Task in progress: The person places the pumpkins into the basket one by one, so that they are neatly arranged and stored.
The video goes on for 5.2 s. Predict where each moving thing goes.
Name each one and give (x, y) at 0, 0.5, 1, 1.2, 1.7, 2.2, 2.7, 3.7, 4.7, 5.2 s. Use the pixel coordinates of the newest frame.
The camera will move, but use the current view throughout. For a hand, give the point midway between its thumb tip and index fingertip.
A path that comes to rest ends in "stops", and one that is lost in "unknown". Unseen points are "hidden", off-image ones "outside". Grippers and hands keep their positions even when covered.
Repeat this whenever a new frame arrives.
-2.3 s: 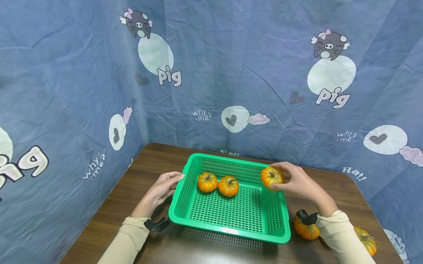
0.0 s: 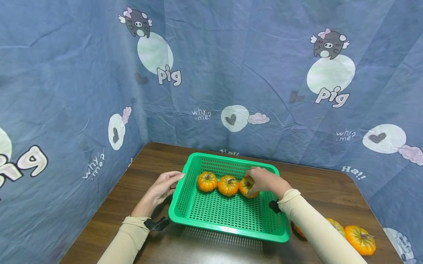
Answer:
small orange pumpkin: (300, 230) (300, 230) (300, 230) (300, 230) (300, 230) (300, 230) (300, 230) (300, 230) (307, 224) (307, 222)
right hand: (239, 186) (238, 187) (238, 186) (239, 184) (241, 179) (249, 175) (261, 176) (291, 209) (295, 220) (294, 219)

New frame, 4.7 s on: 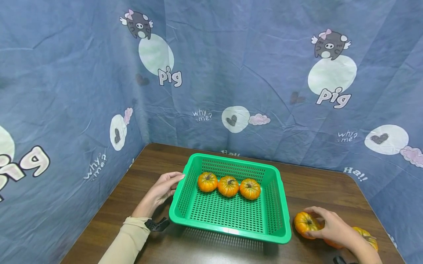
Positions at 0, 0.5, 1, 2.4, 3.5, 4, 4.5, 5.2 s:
small orange pumpkin: (307, 225) (307, 223) (306, 219) (301, 202) (283, 193) (270, 192) (259, 193) (242, 195)
right hand: (296, 221) (295, 220) (294, 216) (292, 197) (273, 189) (260, 188) (249, 190) (232, 193)

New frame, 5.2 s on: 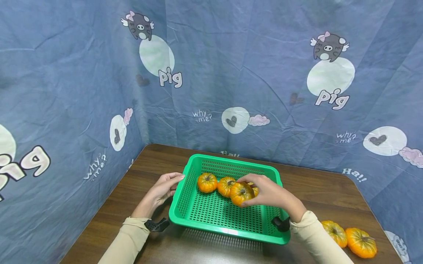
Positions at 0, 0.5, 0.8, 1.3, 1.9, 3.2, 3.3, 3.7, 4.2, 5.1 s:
small orange pumpkin: (242, 194) (230, 198) (222, 200) (213, 202) (207, 204) stops
right hand: (232, 193) (219, 197) (212, 200) (203, 202) (198, 205) (198, 198) (199, 196) (207, 187) (220, 181) (250, 180)

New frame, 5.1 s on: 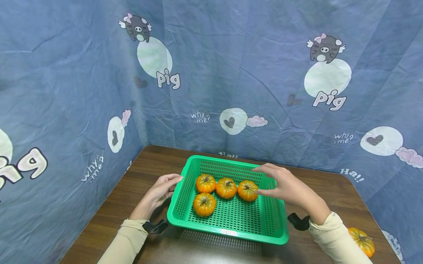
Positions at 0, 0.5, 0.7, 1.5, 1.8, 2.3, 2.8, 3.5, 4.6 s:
small orange pumpkin: (330, 234) (330, 234) (330, 234) (330, 234) (330, 234) (330, 234) (329, 234) (325, 232) (311, 216)
right hand: (247, 181) (267, 186) (279, 190) (306, 217) (312, 223) (315, 229) (317, 230) (312, 228) (299, 213)

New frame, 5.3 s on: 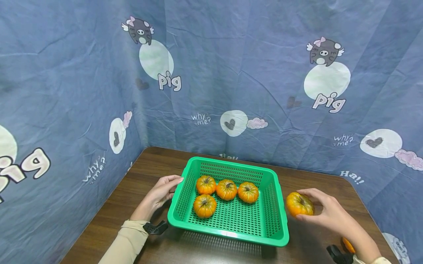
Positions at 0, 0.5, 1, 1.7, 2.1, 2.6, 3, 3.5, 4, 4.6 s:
small orange pumpkin: (300, 205) (290, 201) (279, 199) (265, 197) (255, 199) (246, 203) (239, 206) (231, 210) (227, 211) (224, 211)
right hand: (288, 204) (278, 200) (268, 197) (253, 197) (245, 199) (235, 202) (229, 206) (222, 210) (219, 211) (216, 213)

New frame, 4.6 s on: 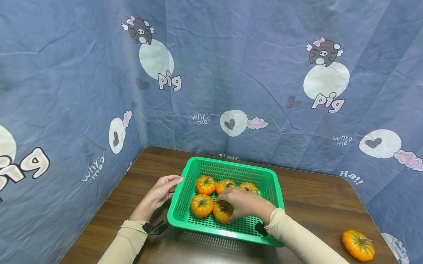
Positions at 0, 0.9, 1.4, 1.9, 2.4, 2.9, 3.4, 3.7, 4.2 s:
right hand: (216, 213) (215, 210) (220, 203) (230, 196) (241, 192) (252, 191) (268, 193) (277, 195) (294, 202)

